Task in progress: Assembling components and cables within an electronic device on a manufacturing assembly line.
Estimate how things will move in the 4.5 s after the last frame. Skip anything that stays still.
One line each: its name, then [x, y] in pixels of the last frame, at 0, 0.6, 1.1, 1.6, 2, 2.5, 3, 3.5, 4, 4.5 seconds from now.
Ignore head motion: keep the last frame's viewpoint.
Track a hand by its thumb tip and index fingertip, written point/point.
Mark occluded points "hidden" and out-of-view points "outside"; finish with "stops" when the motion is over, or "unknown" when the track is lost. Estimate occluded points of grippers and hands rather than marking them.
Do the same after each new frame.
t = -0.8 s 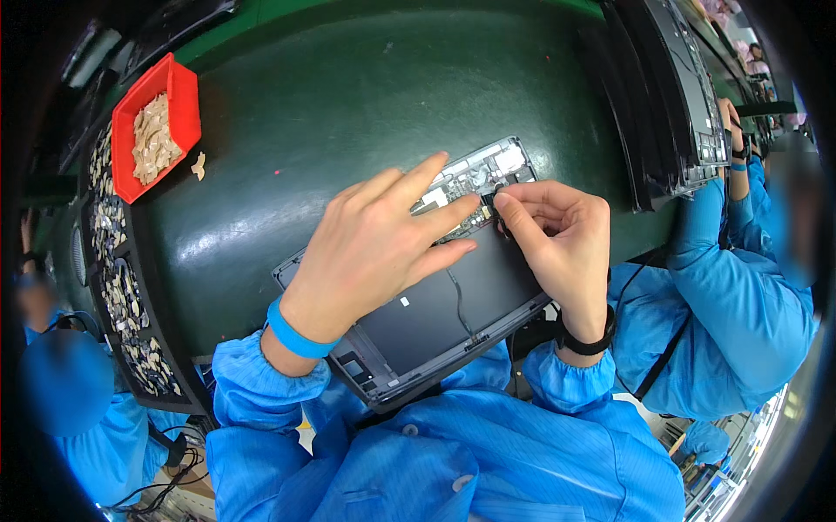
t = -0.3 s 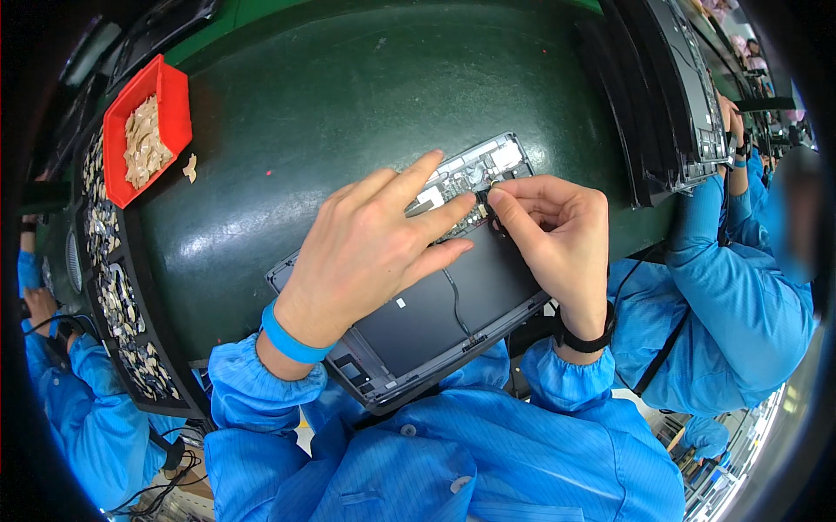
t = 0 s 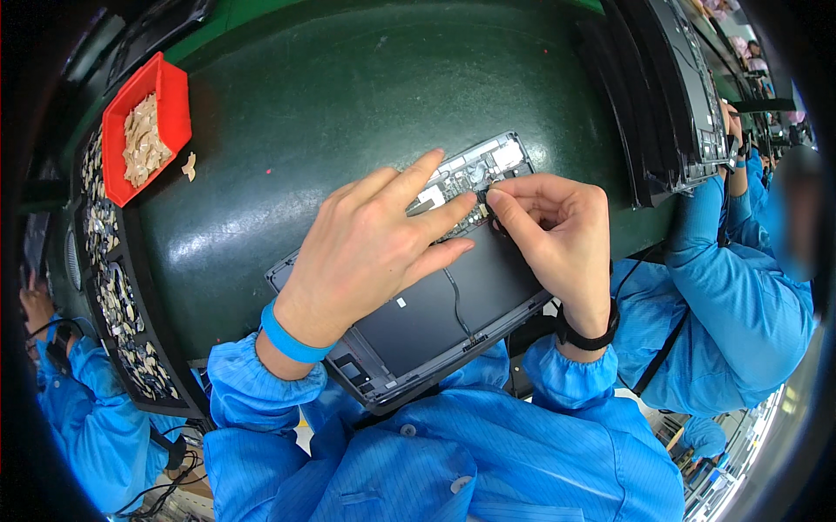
open gray tablet chassis on black foam pad: [410, 270] [414, 277] [434, 283] [448, 268] [451, 266] [449, 268] [427, 251] [426, 87] [203, 7] hidden
left hand: [454, 245]/[465, 201] [457, 238]/[465, 200] [529, 229]/[534, 200] [522, 232]/[529, 215] [515, 233]/[526, 220] [519, 238]/[533, 222] [508, 315]/[514, 228] [514, 389]/[565, 301] [356, 362]/[342, 334] [312, 399]/[299, 385]
right hand: [497, 195]/[495, 193] [493, 195]/[491, 191] [559, 215]/[552, 199] [566, 198]/[567, 184] [565, 198]/[566, 183] [559, 201]/[561, 185] [534, 225]/[539, 208] [565, 95]/[557, 68] [386, 389]/[382, 376] [375, 316]/[361, 301]

